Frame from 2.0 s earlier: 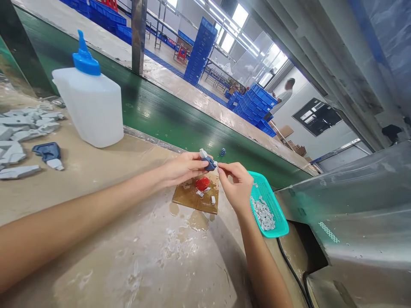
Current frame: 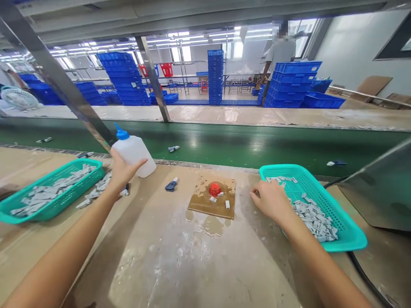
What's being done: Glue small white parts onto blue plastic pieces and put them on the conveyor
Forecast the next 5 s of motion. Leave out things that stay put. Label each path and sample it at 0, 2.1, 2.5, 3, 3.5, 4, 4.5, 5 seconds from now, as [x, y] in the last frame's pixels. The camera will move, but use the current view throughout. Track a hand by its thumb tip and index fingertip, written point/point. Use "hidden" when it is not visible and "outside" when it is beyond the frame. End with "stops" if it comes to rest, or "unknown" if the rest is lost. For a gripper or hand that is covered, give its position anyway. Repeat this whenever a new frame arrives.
white glue bottle with blue nozzle: [134, 156] [144, 154] stops
blue plastic piece with white tip: [171, 185] [171, 185] [171, 185] [176, 180] [182, 176] [188, 170] [198, 179] [199, 181]
small white part: hidden [257, 184] [203, 191] [208, 179] [217, 185] [216, 181] [207, 178] hidden
left hand: [146, 158]/[115, 139] [160, 170]/[145, 147] [206, 191]/[205, 187] [196, 179]/[196, 165] unknown
right hand: [255, 192]/[255, 198] [252, 185]/[256, 189] [203, 194]/[199, 200] [214, 182]/[207, 186] [224, 186]/[217, 188] [222, 184]/[215, 188] [213, 181]/[207, 180] [209, 189]/[201, 184]

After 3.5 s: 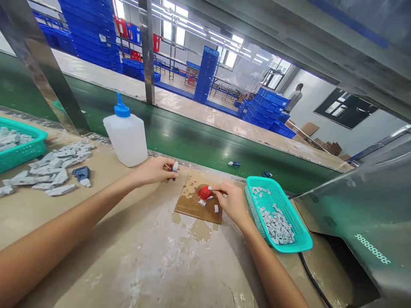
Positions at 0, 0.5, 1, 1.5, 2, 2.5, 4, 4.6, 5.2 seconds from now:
blue plastic piece with white tip: [175, 174] [185, 169] [197, 181] [199, 184] [193, 166] [173, 145] stops
blue plastic piece with white tip: [234, 163] [234, 163] [234, 163] [234, 163] [234, 163] hidden [209, 175] hidden hidden
blue plastic piece with white tip: [267, 175] [267, 175] [267, 175] [267, 175] [267, 175] [267, 175] [267, 175] [267, 175] [177, 163]
right hand: [216, 191]/[209, 192] [217, 188]/[209, 191] [214, 185]/[208, 184] [208, 193]/[201, 187] [241, 181]/[235, 169] [264, 202]/[255, 196] [224, 181]/[221, 182] [217, 187]/[213, 187] [214, 192]/[208, 194]

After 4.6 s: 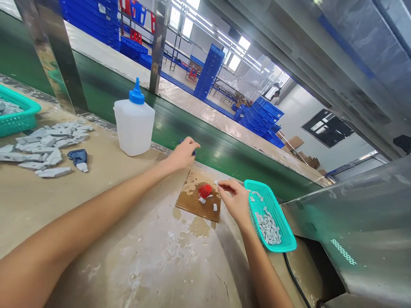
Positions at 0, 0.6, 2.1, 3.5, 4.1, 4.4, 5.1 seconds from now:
blue plastic piece with white tip: hidden hidden [207, 179] hidden [184, 144] [169, 138] [169, 138]
blue plastic piece with white tip: [182, 141] [186, 159] [179, 164] [179, 164] [179, 164] [172, 171] [193, 182]
small white part: [216, 182] [210, 188] [214, 179] hidden hidden hidden hidden
small white part: hidden hidden hidden hidden [256, 194] [257, 198] [215, 188]
left hand: [194, 156]/[201, 149] [185, 161]/[187, 158] [216, 174]/[202, 177] [195, 181]/[184, 184] [191, 158]/[191, 150] [174, 174]/[178, 172] [199, 191]/[199, 187]
right hand: [221, 186]/[217, 185] [216, 191]/[209, 192] [220, 182]/[211, 183] [252, 200]/[249, 201] [258, 197]/[253, 194] [258, 202]/[252, 194] [219, 190]/[215, 194]

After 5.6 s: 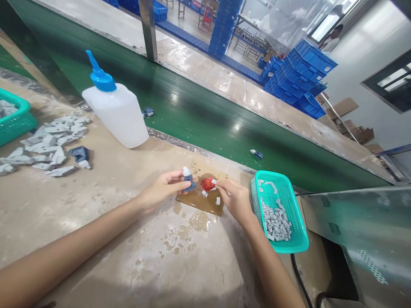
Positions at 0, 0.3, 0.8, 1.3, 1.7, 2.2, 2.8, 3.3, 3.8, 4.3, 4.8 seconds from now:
blue plastic piece with white tip: [188, 180] [187, 184] [193, 192] [195, 198] [206, 178] [164, 108] stops
blue plastic piece with white tip: [256, 154] [256, 154] [256, 154] [256, 154] [256, 154] [256, 154] [229, 173] [204, 212] [185, 183] [194, 187] [195, 190]
small white part: [214, 181] [217, 181] [218, 185] [203, 196] hidden hidden hidden hidden hidden hidden hidden
small white part: hidden hidden hidden hidden hidden hidden [242, 189] [212, 211] [213, 182] [212, 182] [204, 192]
left hand: [195, 184]/[196, 178] [194, 189]/[198, 181] [199, 195]/[201, 187] [199, 202]/[203, 192] [205, 177]/[202, 160] [199, 135]/[208, 120] [234, 180]/[230, 173] [218, 211]/[207, 206] [193, 185]/[199, 179] [197, 192]/[197, 183] [201, 194]/[201, 187]
right hand: [219, 184]/[212, 187] [220, 186]/[215, 187] [221, 190]/[219, 187] [210, 203]/[202, 201] [237, 202]/[228, 192] [262, 193]/[256, 188] [245, 191]/[244, 192] [220, 217]/[208, 214] [219, 185]/[212, 187] [219, 186]/[210, 186] [211, 197]/[203, 195]

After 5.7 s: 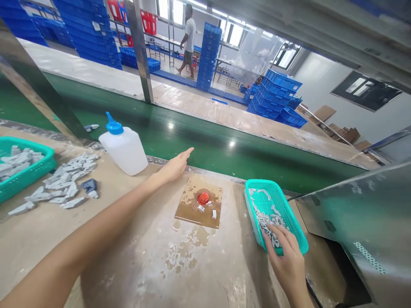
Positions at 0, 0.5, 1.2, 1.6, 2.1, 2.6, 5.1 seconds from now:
white glue bottle with blue nozzle: [125, 150] [126, 149] [161, 182] [171, 176] [175, 172] [163, 177] [131, 158]
blue plastic piece with white tip: [192, 180] [196, 157] [196, 157] [196, 157] [196, 157] [196, 157] hidden
left hand: [185, 163]/[192, 150] [142, 158]/[116, 137] [155, 184]/[163, 173] [165, 173]/[174, 170] [174, 169]/[183, 168] [159, 184]/[163, 166] unknown
right hand: [267, 234]/[265, 226] [273, 251]/[266, 246] [275, 253]/[266, 245] [274, 254]/[266, 245] [276, 257]/[266, 246] [270, 257]/[263, 245] [279, 237]/[269, 231]

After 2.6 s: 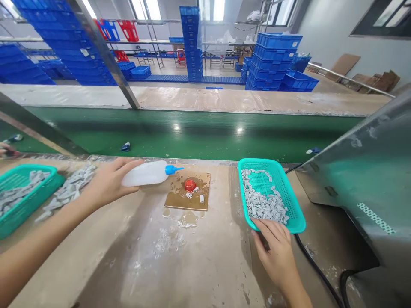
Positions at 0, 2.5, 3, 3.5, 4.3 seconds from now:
white glue bottle with blue nozzle: [145, 174] [115, 163] stops
blue plastic piece with white tip: [313, 151] [313, 151] [313, 151] [313, 151] [172, 239]
right hand: [256, 231]/[250, 222] [273, 212]/[263, 208] [273, 200]/[267, 194] [282, 201]/[272, 195] [201, 247]/[200, 248]

